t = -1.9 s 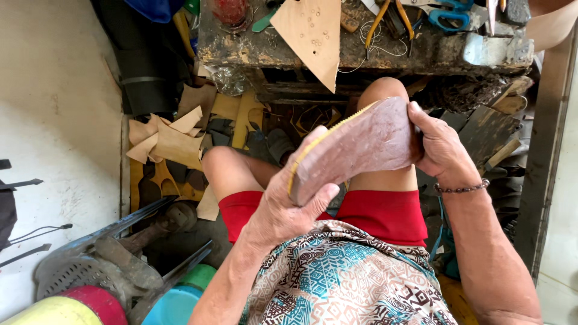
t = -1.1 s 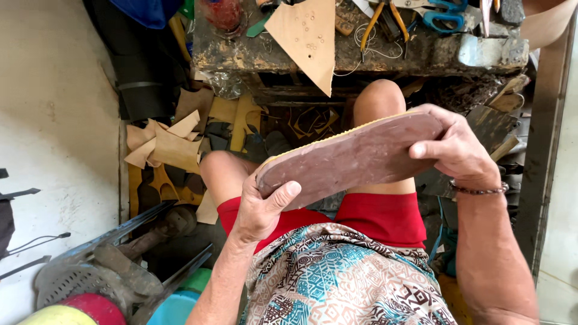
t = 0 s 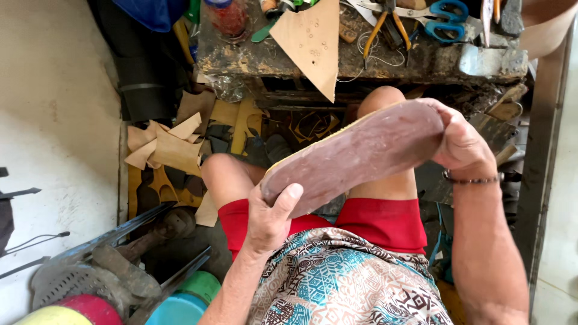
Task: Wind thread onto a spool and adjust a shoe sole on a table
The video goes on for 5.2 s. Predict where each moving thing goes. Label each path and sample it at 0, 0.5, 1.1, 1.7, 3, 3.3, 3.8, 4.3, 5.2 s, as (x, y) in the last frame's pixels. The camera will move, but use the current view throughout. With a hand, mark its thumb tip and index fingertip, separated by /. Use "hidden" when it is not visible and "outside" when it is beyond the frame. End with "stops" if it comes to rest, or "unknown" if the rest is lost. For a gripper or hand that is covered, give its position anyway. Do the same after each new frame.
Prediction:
brown shoe sole with yellow edge: (354, 153) (322, 144) (293, 181) (308, 171) (332, 168) (329, 170) (327, 174) (291, 171) (225, 212)
left hand: (298, 190)/(301, 168) (327, 213)/(316, 182) (229, 157)/(242, 125) (239, 157)/(243, 137) (243, 163)/(262, 146) (254, 177)/(274, 151) (256, 173)/(274, 147) (342, 214)/(331, 149) (167, 216)/(218, 183)
right hand: (443, 143)/(407, 112) (346, 162)/(325, 122) (327, 232)/(308, 158) (374, 184)/(358, 164) (429, 122)/(398, 127) (410, 128)/(396, 127) (401, 136)/(390, 143) (378, 151)/(359, 161) outside

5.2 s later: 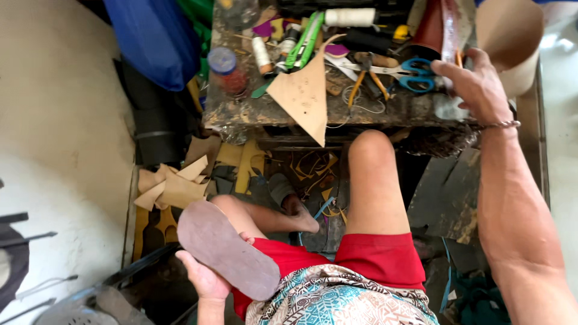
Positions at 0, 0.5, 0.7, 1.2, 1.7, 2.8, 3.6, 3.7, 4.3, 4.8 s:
brown shoe sole with yellow edge: (228, 250) (223, 250) (223, 249) (222, 248) (224, 246) (225, 245) (305, 118) (326, 92) (330, 17) outside
reddish-brown leather sandal upper: (441, 27) (480, 25) (474, 13) (418, 22) (425, 28) (434, 28) stops
left hand: (173, 255)/(222, 222) (178, 247)/(223, 223) (178, 248)/(223, 223) (178, 249)/(222, 224) (179, 245)/(222, 221) (183, 241)/(229, 225) (254, 102)/(277, 94) (282, 66)/(303, 68) outside outside
right hand: (433, 63)/(467, 50) (472, 68)/(465, 68) (443, 71)/(475, 48) (413, 81)/(464, 36) (418, 86)/(476, 40) (363, 83)/(373, 61) (300, 189)/(298, 176) (296, 193)/(293, 173) (308, 185)/(299, 169) (306, 187)/(297, 172)

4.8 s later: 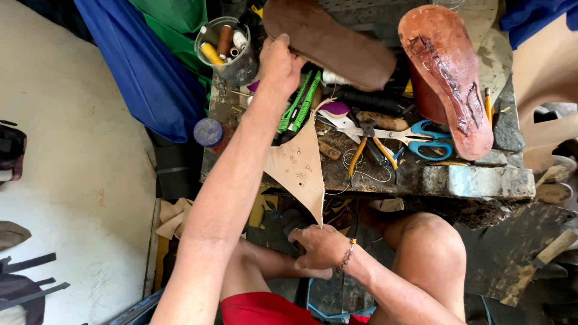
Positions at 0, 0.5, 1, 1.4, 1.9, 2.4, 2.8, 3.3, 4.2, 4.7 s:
brown shoe sole with yellow edge: (330, 43) (330, 44) (327, 68) stops
left hand: (285, 35)/(288, 27) (290, 42)/(282, 32) (251, 215)/(260, 198) (241, 287)/(219, 266) (220, 265)/(194, 256) (211, 249)/(202, 247) (210, 249)/(202, 248) (214, 244)/(208, 244) (198, 260)/(195, 261) (197, 257)/(198, 258)
right hand: (299, 265)/(292, 241) (295, 269)/(288, 242) (297, 258)/(297, 252) (277, 256)/(290, 254) (269, 268)/(270, 260) (266, 257)/(276, 261) (279, 274)/(279, 267) (280, 262)/(294, 259) (277, 259)/(269, 262) outside

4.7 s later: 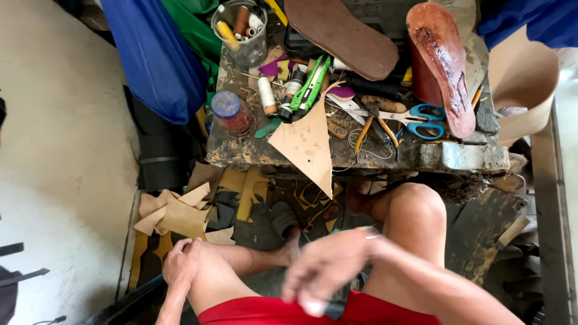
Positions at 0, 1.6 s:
left hand: (197, 239)/(195, 241) (246, 218)/(252, 208)
right hand: (317, 300)/(293, 287) (535, 108)/(534, 120)

